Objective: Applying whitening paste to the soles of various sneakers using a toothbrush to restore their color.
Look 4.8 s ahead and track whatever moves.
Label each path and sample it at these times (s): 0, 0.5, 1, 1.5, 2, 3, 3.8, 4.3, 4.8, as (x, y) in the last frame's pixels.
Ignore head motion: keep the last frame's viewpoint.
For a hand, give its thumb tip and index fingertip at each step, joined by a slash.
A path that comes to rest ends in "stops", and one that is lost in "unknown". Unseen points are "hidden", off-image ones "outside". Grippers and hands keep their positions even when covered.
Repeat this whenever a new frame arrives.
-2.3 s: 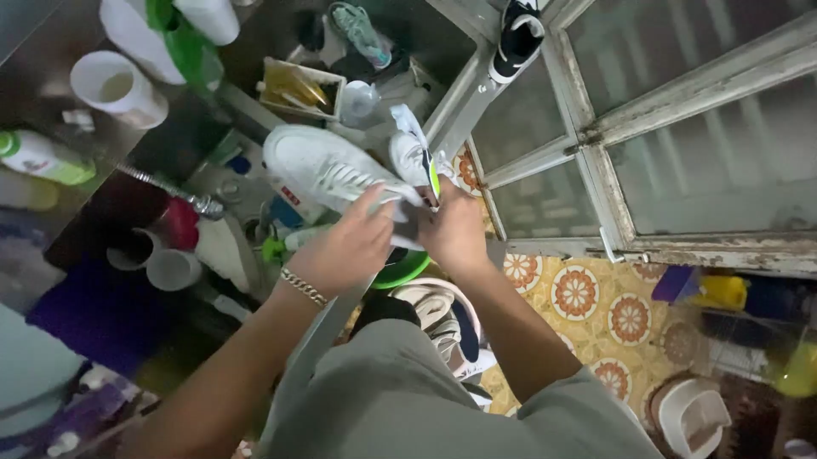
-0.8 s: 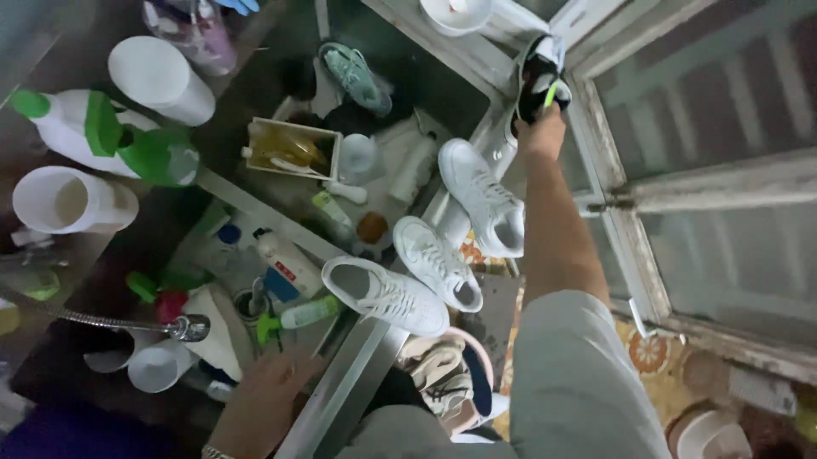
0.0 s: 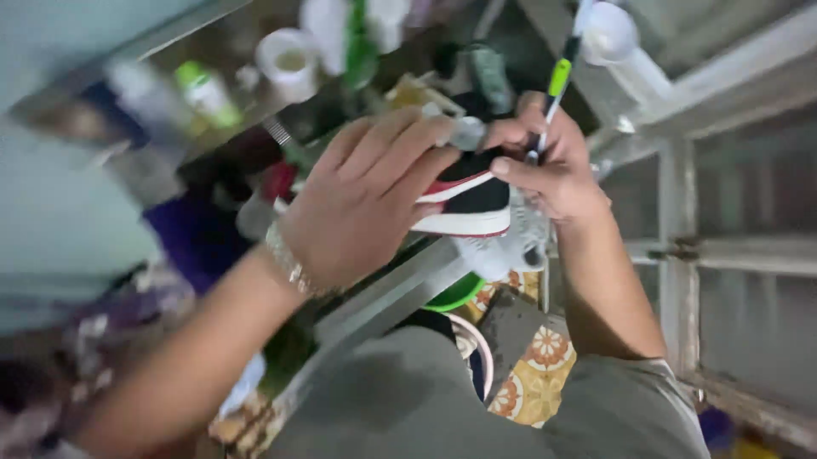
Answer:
black, red and white sneaker: (460, 194) outside outside outside outside outside outside outside outside
green and black toothbrush: (559, 79) (287, 246) outside outside outside outside (245, 354) (254, 348) (212, 374)
left hand: (441, 208)/(450, 152) outside outside outside outside outside outside outside outside
right hand: (493, 168)/(539, 137) (132, 289)/(117, 274) outside outside outside outside (247, 357)/(252, 343) (252, 346)/(269, 331) (228, 371)/(255, 367)

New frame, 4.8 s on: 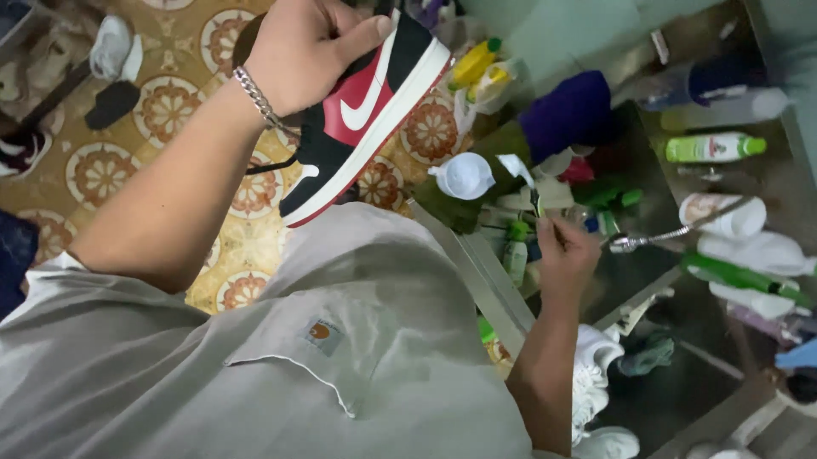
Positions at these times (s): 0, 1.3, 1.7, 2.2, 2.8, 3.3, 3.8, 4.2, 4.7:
black, red and white sneaker: (364, 117) (501, 189) (507, 189) (508, 190) (509, 187) (508, 177) (508, 171) (493, 157) (401, 134)
green and black toothbrush: (535, 199) (560, 248) (579, 243) (581, 244) (562, 245) (522, 256) (545, 244) (550, 236) (471, 182)
left hand: (385, 20)/(320, 62) (583, 117)/(510, 111) (589, 120)/(517, 112) (593, 114)/(520, 113) (595, 103)/(519, 114) (592, 90)/(515, 91) (588, 73)/(503, 96) (565, 60)/(483, 91) (437, 57)/(385, 74)
right hand: (543, 218)/(543, 242) (566, 257)/(571, 252) (582, 255)/(592, 247) (587, 256)/(593, 251) (569, 258)/(575, 248) (534, 259)/(535, 253) (551, 259)/(554, 250) (556, 251)/(554, 243) (478, 193)/(482, 206)

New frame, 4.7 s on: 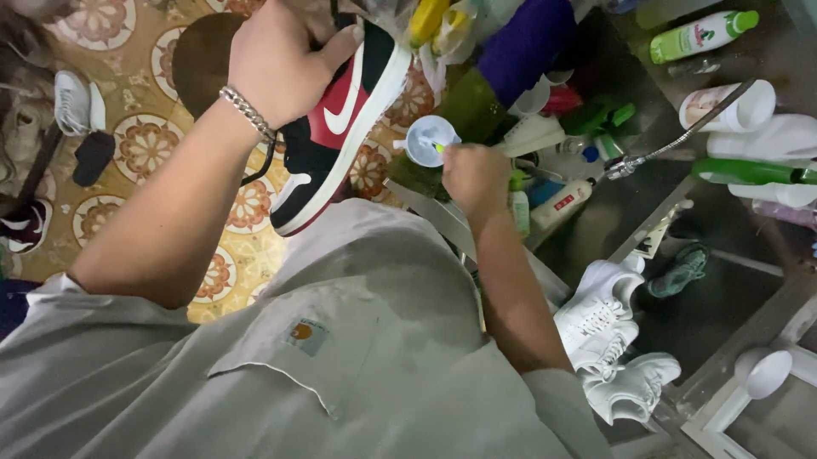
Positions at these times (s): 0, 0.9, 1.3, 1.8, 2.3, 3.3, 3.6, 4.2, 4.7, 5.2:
black, red and white sneaker: (338, 125) (410, 100) (466, 107) (471, 112) (464, 119) (439, 154) (423, 157) (404, 152) (336, 85) (352, 94)
green and black toothbrush: (440, 149) (511, 188) (507, 207) (506, 208) (487, 233) (537, 199) (551, 194) (536, 183) (439, 147) (475, 152)
left hand: (351, 30)/(299, 67) outside/(411, 32) outside/(454, 25) outside/(458, 36) (514, 5)/(459, 57) (513, 70)/(427, 93) (499, 82)/(414, 91) (458, 89)/(374, 94) (331, 56)/(288, 86) (359, 82)/(335, 110)
right hand: (451, 158)/(458, 171) (519, 203)/(522, 194) (515, 215)/(518, 206) (513, 216)/(519, 207) (492, 240)/(498, 229) (542, 214)/(548, 210) (552, 210)/(560, 198) (541, 195)/(544, 189) (448, 155)/(452, 159) (490, 163)/(489, 161)

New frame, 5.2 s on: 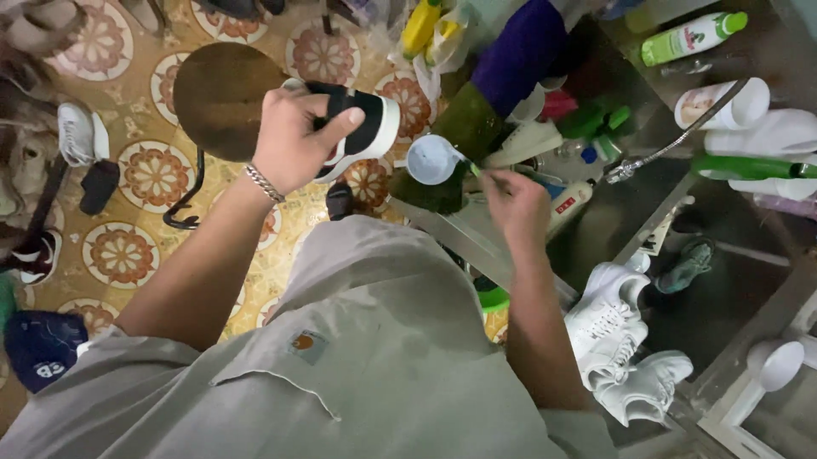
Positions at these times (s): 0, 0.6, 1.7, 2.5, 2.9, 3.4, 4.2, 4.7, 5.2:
black, red and white sneaker: (351, 125) (475, 166) (477, 178) (472, 191) (462, 195) (337, 113) (363, 105) (489, 118) (505, 130)
green and black toothbrush: (474, 168) (538, 204) (539, 234) (528, 252) (530, 245) (457, 168) (503, 176) (524, 222) (525, 241)
left hand: (357, 113)/(335, 141) (490, 147)/(415, 157) (487, 170)/(435, 187) (466, 211)/(422, 208) (452, 220)/(417, 214) (331, 100)/(320, 145) (357, 124)/(313, 159) (467, 153)/(412, 181) (483, 169)/(420, 193)
right hand: (489, 178)/(488, 175) (545, 216)/(547, 208) (545, 243)/(558, 240) (541, 253)/(540, 251) (541, 251)/(539, 240) (462, 177)/(466, 171) (512, 189)/(517, 172) (533, 229)/(532, 224) (539, 251)/(547, 249)

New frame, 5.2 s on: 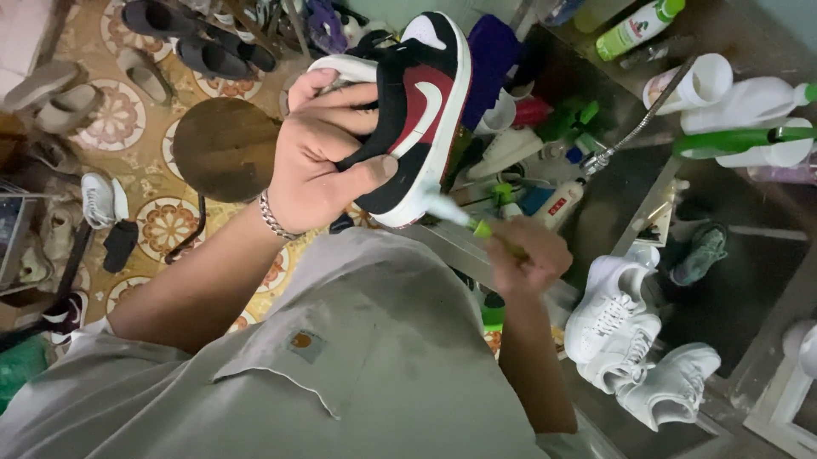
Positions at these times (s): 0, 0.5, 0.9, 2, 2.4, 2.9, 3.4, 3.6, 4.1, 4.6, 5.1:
black, red and white sneaker: (411, 115) (413, 125) (421, 138) (393, 116) (355, 108) (275, 150) (274, 169) (279, 128) (369, 110) (403, 130) (406, 145)
green and black toothbrush: (479, 228) (473, 239) (494, 218) (532, 214) (453, 186) (402, 174) (442, 182) (461, 188) (469, 201) (464, 223) (495, 201)
left hand: (397, 153)/(346, 184) (397, 171)/(342, 198) (387, 190)/(323, 203) (380, 178)/(326, 196) (326, 103)/(299, 174) (239, 126)/(236, 162) (246, 116)/(259, 157) (286, 145)/(287, 139) (346, 120)/(332, 157) (371, 147)/(354, 187) (375, 163)/(347, 204)
right hand: (493, 236)/(501, 233) (486, 243)/(486, 236) (497, 230)/(500, 225) (534, 223)/(530, 236) (460, 193)/(465, 188) (420, 182)/(421, 193) (450, 182)/(457, 188) (471, 194)/(467, 207) (474, 210)/(477, 198) (463, 229)/(473, 219) (501, 210)/(505, 204)

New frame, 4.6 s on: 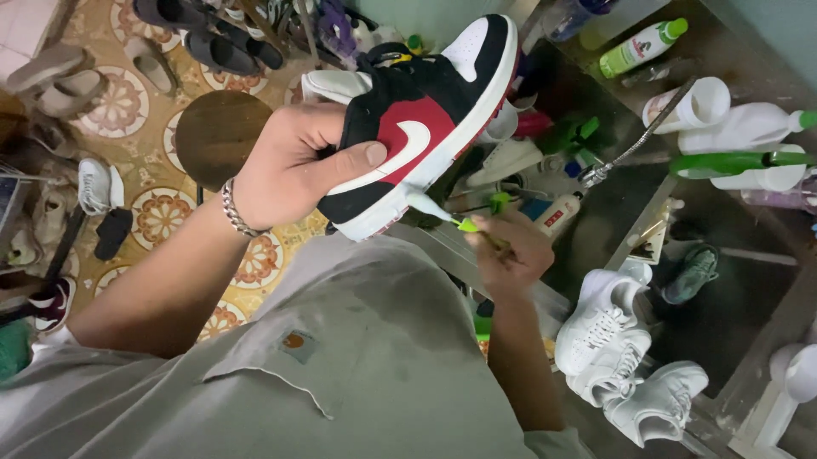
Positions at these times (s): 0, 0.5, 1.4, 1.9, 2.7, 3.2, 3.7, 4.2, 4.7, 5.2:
black, red and white sneaker: (415, 128) (418, 141) (380, 124) (278, 126) (367, 136) (413, 149) (415, 157) (411, 168) (401, 154) (292, 110)
green and black toothbrush: (466, 226) (498, 206) (514, 173) (400, 175) (501, 194) (521, 208) (499, 228) (550, 214) (558, 185) (409, 173)
left hand: (382, 142)/(363, 180) (386, 157)/(356, 196) (350, 132)/(334, 167) (273, 131)/(276, 137) (332, 135)/(309, 162) (364, 152)/(342, 181) (361, 159)/(339, 192) (353, 176)/(318, 207) (350, 166)/(302, 190) (285, 119)/(290, 127)
right hand: (465, 231)/(475, 222) (503, 214)/(508, 208) (521, 185)/(522, 181) (417, 185)/(417, 197) (504, 201)/(504, 198) (520, 213)/(529, 210) (505, 229)/(509, 222) (555, 215)/(550, 217) (560, 201)/(561, 190) (422, 187)/(424, 193)

